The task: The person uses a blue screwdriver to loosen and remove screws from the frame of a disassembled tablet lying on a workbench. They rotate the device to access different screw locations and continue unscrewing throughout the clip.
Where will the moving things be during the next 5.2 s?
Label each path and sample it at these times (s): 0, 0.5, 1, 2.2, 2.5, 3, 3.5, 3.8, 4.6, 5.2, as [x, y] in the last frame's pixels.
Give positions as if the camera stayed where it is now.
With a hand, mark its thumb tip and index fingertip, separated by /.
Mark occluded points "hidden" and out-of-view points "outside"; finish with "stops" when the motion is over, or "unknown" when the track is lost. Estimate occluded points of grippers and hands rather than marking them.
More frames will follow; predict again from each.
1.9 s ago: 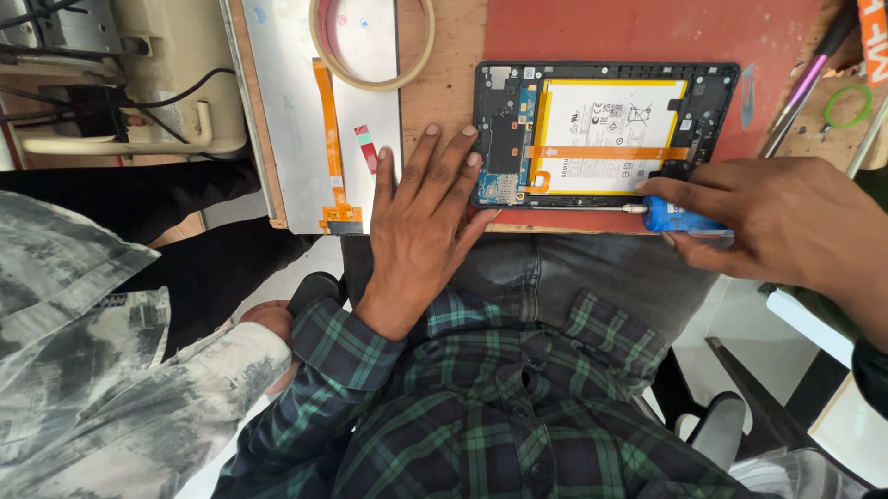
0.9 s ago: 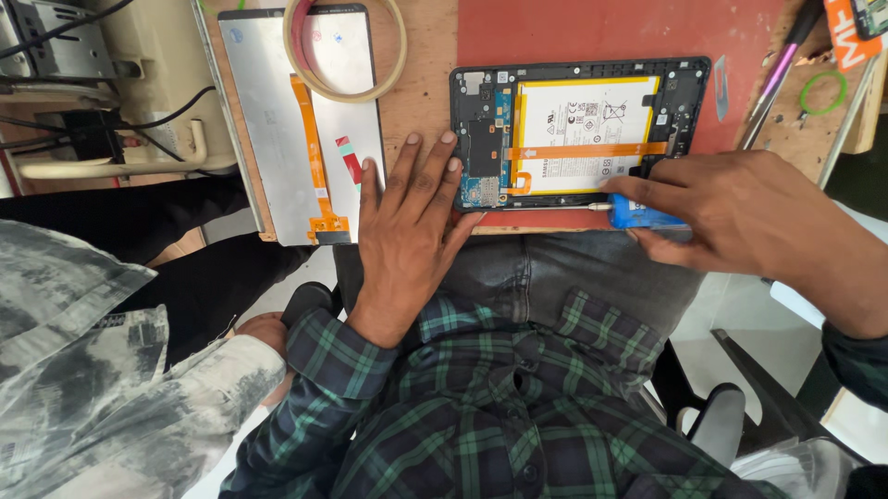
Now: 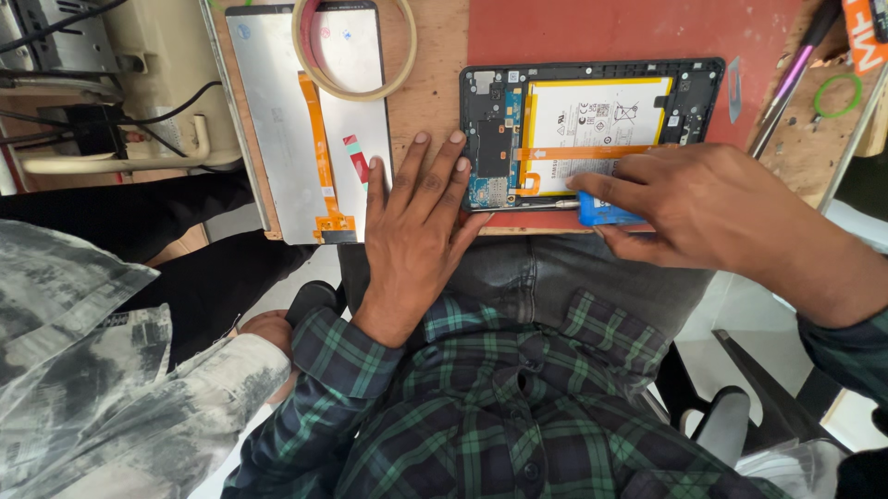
blue screwdriver: [595, 209] [600, 211] [619, 212] [653, 216] [647, 217] [647, 213] [611, 191] [609, 191] [621, 194] [641, 197]
opened black tablet with exposed battery: [588, 133] [588, 133] [588, 133] [588, 133] [588, 133] [595, 128] [581, 109] [588, 106] stops
left hand: [487, 219]/[466, 164] [486, 220]/[464, 164] [483, 215]/[469, 199] [484, 220]/[473, 211] [493, 241]/[478, 208] [494, 214]/[476, 161] [508, 217]/[446, 143] [510, 214]/[442, 142] [515, 202]/[461, 137] [519, 197]/[456, 135]
right hand: [602, 236]/[580, 177] [604, 240]/[588, 179] [631, 237]/[612, 179] [673, 242]/[649, 182] [664, 245]/[639, 182] [655, 239]/[635, 176] [627, 213]/[605, 155] [627, 215]/[606, 157] [637, 218]/[617, 163] [653, 222]/[636, 165]

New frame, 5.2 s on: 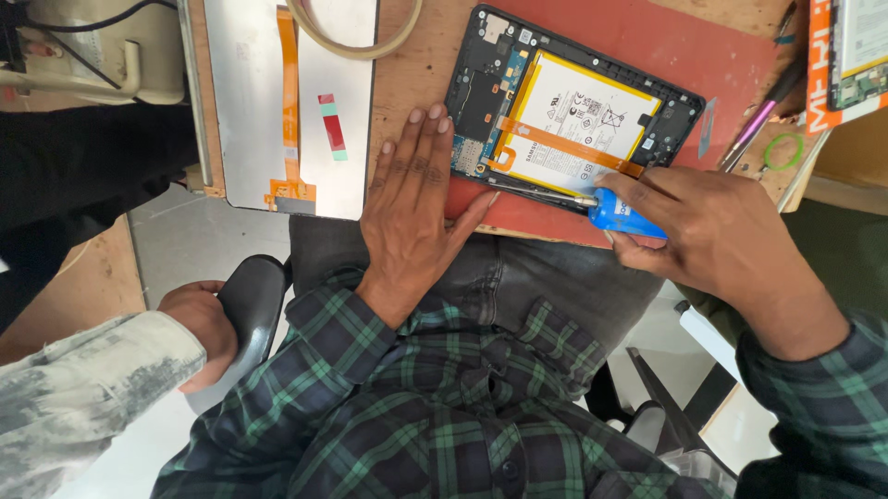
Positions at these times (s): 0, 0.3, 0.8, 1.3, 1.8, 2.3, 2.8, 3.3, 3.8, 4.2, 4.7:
blue screwdriver: [608, 211] [603, 209] [614, 216] [621, 220] [627, 224] [631, 227] [639, 231] [647, 237] [651, 239] [645, 237] [656, 239]
left hand: [492, 194]/[441, 119] [492, 195]/[442, 120] [495, 196]/[443, 121] [496, 197]/[477, 134] [481, 192]/[493, 181] [492, 193]/[491, 186] [483, 191]/[494, 177] [478, 191]/[491, 175] [486, 189]/[494, 171] [506, 197]/[497, 185] [539, 211]/[499, 188]
right hand: [615, 236]/[607, 178] [616, 236]/[606, 178] [621, 245]/[610, 186] [627, 246]/[620, 192] [634, 259]/[629, 195] [637, 263]/[629, 196] [644, 263]/[638, 204] [654, 267]/[650, 212] [654, 266]/[656, 215] [651, 266]/[647, 213] [661, 268]/[660, 216]

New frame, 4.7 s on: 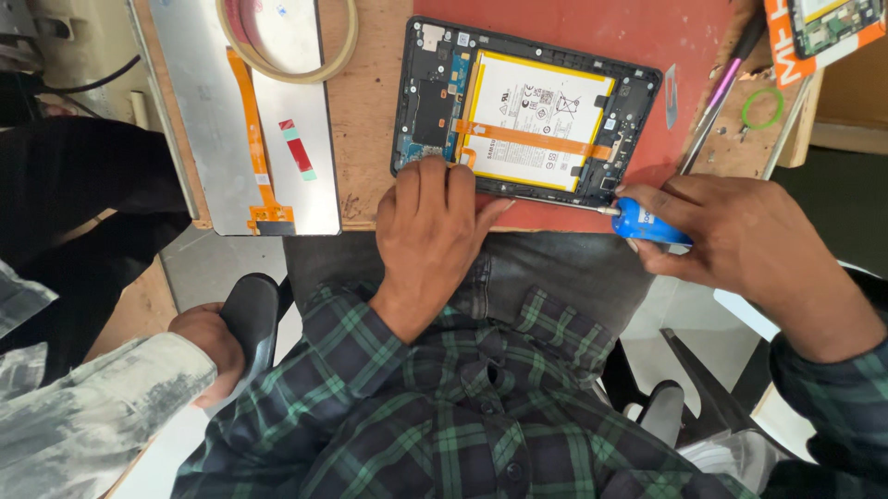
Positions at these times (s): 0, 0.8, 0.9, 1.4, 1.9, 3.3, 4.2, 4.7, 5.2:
blue screwdriver: [630, 219] [633, 223] [633, 222] [638, 224] [642, 226] [650, 232] [661, 239] [649, 234] [656, 238]
left hand: [504, 204]/[457, 186] [489, 204]/[509, 194] [490, 205]/[507, 197] [495, 202]/[502, 193] [489, 205]/[502, 191] [503, 218]/[523, 199] [516, 202]/[523, 197] [537, 212]/[538, 198] [533, 210]/[545, 205]
right hand: [638, 248]/[631, 195] [639, 250]/[641, 203] [639, 251]/[640, 199] [643, 251]/[641, 203] [642, 253]/[639, 206] [652, 257]/[652, 209] [664, 267]/[671, 219] [651, 261]/[659, 214] [664, 266]/[672, 225]

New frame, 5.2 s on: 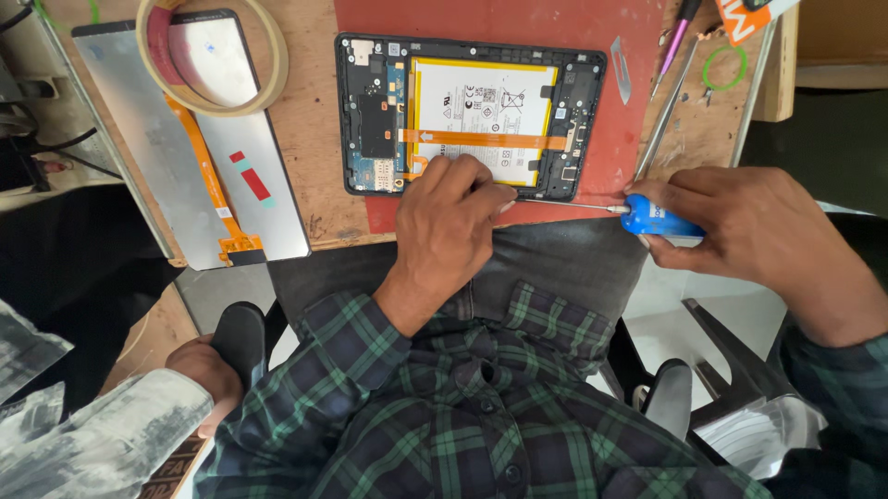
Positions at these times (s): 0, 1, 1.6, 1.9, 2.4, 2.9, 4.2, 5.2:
blue screwdriver: [638, 215] [677, 200] [641, 253] [662, 264] [713, 259] [638, 225] [478, 168] [473, 191]
opened black tablet with exposed battery: [469, 119] [463, 120] [476, 118] [471, 132] [538, 141] [490, 151] [483, 146] [501, 148]
left hand: [497, 203]/[507, 197] [499, 204]/[502, 199] [528, 162]/[544, 18] [512, 151]/[539, 43] [515, 111]/[475, 29] [442, 221]/[447, 211] [399, 231]/[352, 149] [419, 237]/[380, 167]
right hand: [649, 243]/[654, 199] [674, 229]/[673, 175] [661, 273]/[625, 232] [676, 281]/[643, 240] [733, 283]/[692, 239] [633, 241]/[627, 194] [470, 190]/[477, 139] [470, 212]/[477, 161]

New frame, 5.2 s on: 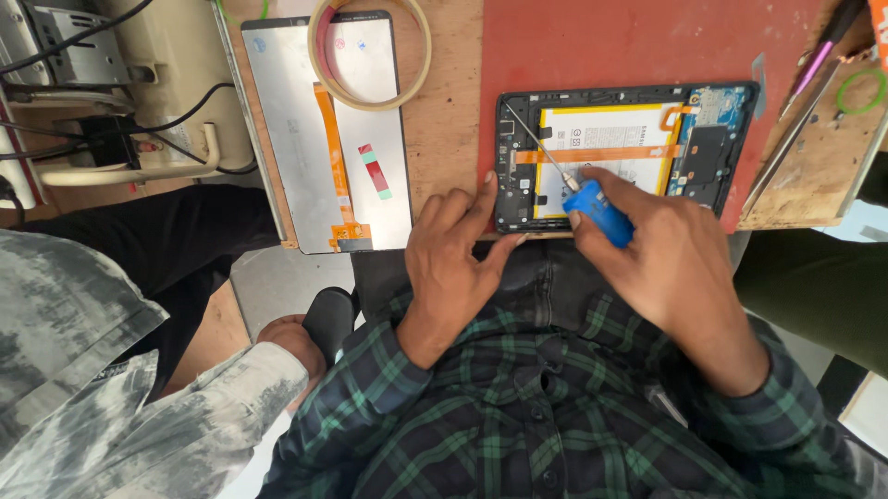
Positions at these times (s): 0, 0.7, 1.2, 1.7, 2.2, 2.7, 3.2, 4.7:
blue screwdriver: [586, 201] [557, 228] [553, 235] [554, 245] [554, 254] [555, 261] [555, 245] [560, 221]
opened black tablet with exposed battery: [620, 161] [639, 143] stops
left hand: [519, 241]/[494, 171] [532, 246]/[519, 188] stops
right hand: [582, 221]/[591, 172] [545, 244]/[569, 189] [540, 253]/[567, 193] [540, 258]/[566, 205] [542, 268]/[567, 217] [543, 278]/[568, 224] [543, 261]/[570, 206] [550, 241]/[572, 183]

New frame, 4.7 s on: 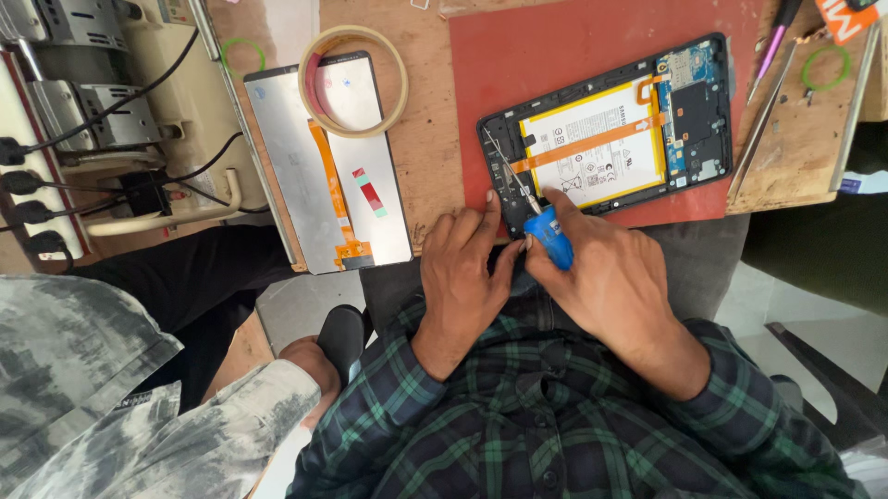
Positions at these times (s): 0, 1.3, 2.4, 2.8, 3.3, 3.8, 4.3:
blue screwdriver: [542, 225] [554, 278] [564, 303] [561, 291] [549, 266] [561, 294] [549, 279]
right hand: [534, 244]/[551, 187] [544, 297]/[558, 248] [558, 326]/[572, 273] [553, 313]/[569, 263] [542, 285]/[556, 238] [552, 314]/[569, 266] [538, 296]/[557, 249]

